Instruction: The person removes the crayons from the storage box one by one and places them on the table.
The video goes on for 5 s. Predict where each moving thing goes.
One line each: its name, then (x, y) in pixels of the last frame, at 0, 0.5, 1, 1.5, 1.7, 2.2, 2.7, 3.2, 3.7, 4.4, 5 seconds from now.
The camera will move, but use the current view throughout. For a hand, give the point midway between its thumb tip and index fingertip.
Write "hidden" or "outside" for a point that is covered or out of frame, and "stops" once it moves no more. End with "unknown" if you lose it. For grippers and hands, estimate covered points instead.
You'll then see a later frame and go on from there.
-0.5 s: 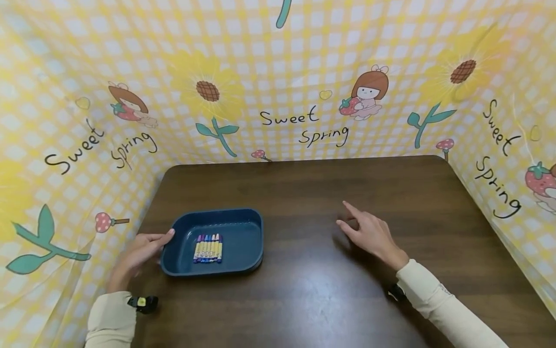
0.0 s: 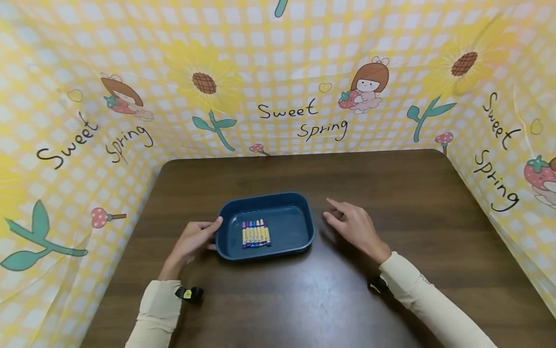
dark blue storage box: (264, 226) (276, 224) stops
purple crayon: (268, 233) (276, 231) (276, 231) (274, 231) (275, 231) (277, 230) (280, 229) (286, 218) (329, 207) (375, 213) (384, 224)
left hand: (214, 223) (225, 219) (225, 219) (225, 220) (225, 220) (225, 221) (225, 218) stops
right hand: (316, 206) (282, 197) (268, 220) (266, 225) (266, 228) (266, 226) (269, 227) (276, 213) (318, 202) (362, 207) (371, 218)

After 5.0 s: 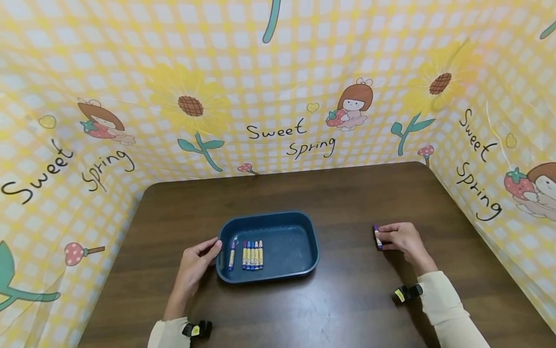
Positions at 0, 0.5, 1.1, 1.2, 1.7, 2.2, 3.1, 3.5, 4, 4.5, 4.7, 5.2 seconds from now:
right hand: (365, 232) (366, 235) (365, 239) (364, 239) (363, 238) (358, 224) (304, 210) (273, 217) (252, 235) (252, 245) (250, 248) (250, 251)

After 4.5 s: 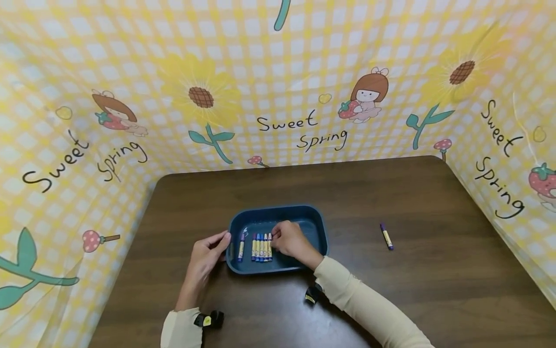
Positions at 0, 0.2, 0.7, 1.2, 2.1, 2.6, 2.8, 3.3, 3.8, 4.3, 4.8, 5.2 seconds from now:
peach crayon: (269, 247) (269, 247) (272, 250) (271, 250) (276, 242) (291, 229) (306, 224) (345, 219) (365, 223) (390, 224) (392, 232) (390, 234)
right hand: (262, 238) (260, 241) (259, 244) (261, 246) (264, 236) (280, 223) (296, 218) (335, 213) (353, 216) (379, 220) (377, 227) (378, 230)

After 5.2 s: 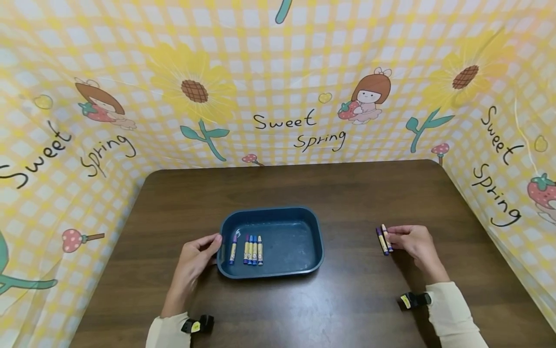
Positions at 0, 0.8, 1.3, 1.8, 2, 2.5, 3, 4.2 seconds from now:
right hand: (374, 234) (375, 236) (373, 230) (350, 218) (342, 217) (323, 212) (295, 213) (244, 234)

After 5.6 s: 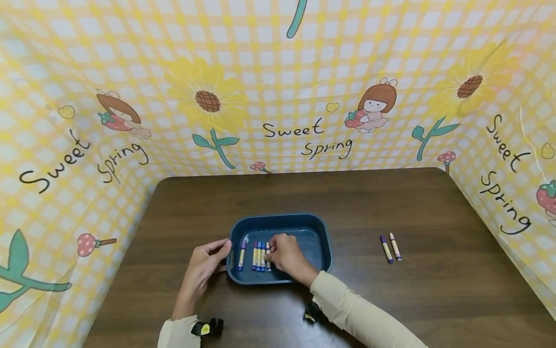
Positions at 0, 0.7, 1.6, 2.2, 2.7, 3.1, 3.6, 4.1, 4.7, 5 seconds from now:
white crayon: (268, 256) (270, 254) (283, 245) (303, 236) (323, 236) (350, 232) (376, 230) (395, 233) (407, 243) (406, 247)
right hand: (257, 252) (261, 253) (270, 238) (291, 229) (312, 229) (336, 224) (363, 223) (385, 227) (394, 237) (389, 243)

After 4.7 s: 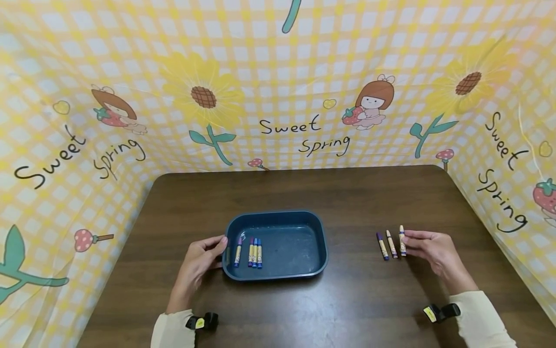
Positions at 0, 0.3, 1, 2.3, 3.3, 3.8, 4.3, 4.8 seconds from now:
right hand: (390, 235) (386, 241) (385, 243) (381, 231) (335, 220) (310, 220) (277, 226) (249, 235)

